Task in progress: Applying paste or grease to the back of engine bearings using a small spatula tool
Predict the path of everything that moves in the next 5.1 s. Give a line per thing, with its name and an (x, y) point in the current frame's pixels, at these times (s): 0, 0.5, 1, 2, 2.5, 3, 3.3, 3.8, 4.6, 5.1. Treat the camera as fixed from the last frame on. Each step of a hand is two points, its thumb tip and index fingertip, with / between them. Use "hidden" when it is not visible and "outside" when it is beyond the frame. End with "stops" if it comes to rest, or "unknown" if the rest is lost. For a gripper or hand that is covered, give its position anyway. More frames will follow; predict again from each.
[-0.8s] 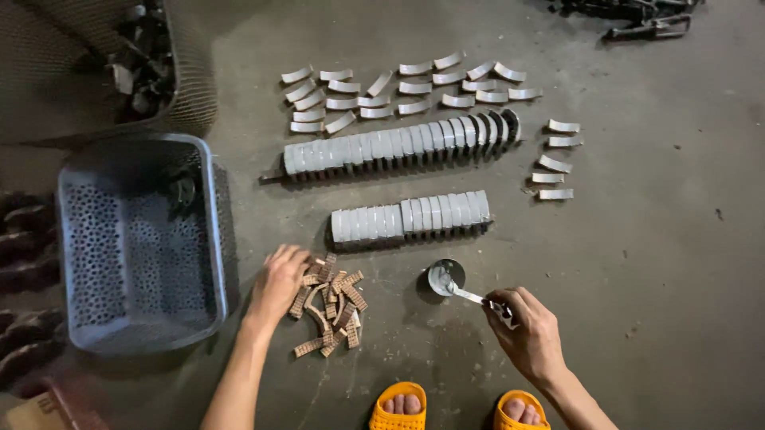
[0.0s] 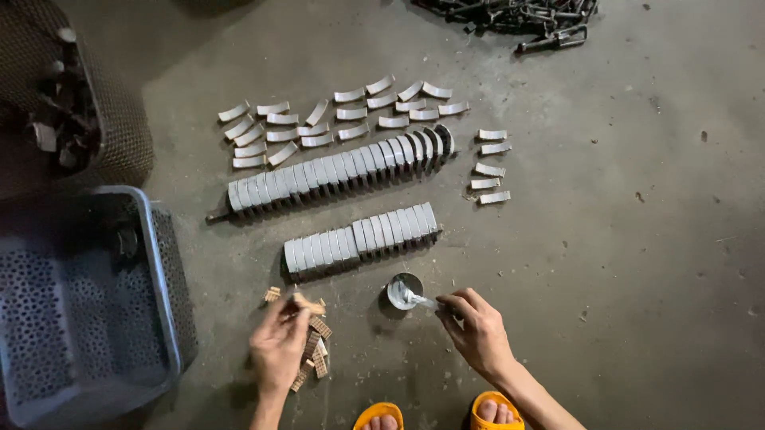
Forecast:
small metal spatula: (426, 302) (422, 288) (428, 280) (399, 264) (435, 251) (425, 273) (435, 266) (534, 242) (451, 266) (425, 274)
curved tan ribbed bearing piece: (308, 305) (384, 269) (391, 272) (408, 309) (400, 267) (396, 266) (409, 272) (474, 222) (483, 213) (483, 213)
curved tan ribbed bearing piece: hidden (277, 301) (277, 301) (277, 301) (277, 301) (277, 301) (277, 301) (277, 301) (277, 301) (301, 305)
left hand: (308, 316)/(293, 292) (383, 297)/(368, 293) (398, 301)/(381, 301) (399, 288)/(410, 266) (399, 297)/(391, 286) (396, 293)/(387, 286) (409, 299)/(396, 294) (462, 238)/(462, 229) (254, 308)/(260, 288) (295, 329)/(285, 317)
right hand: (441, 313)/(440, 300) (439, 304)/(432, 316) (444, 300)/(440, 297) (419, 288)/(411, 271) (444, 274)/(436, 277) (442, 290)/(439, 287) (451, 279)/(448, 276) (543, 264)/(536, 260) (464, 284)/(465, 272) (440, 291)/(434, 294)

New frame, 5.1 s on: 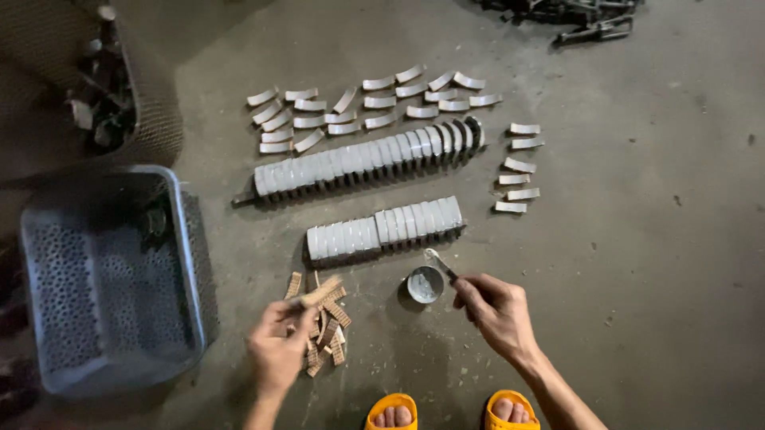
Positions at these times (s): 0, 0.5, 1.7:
small metal spatula: (445, 269) (431, 289) (453, 277)
curved tan ribbed bearing piece: (320, 293) (416, 272) (416, 276)
left hand: (314, 316)/(304, 303) (413, 302)/(401, 296) (413, 305)/(400, 305)
right hand: (460, 287)/(453, 290) (448, 299)/(440, 307) (467, 297)/(460, 299)

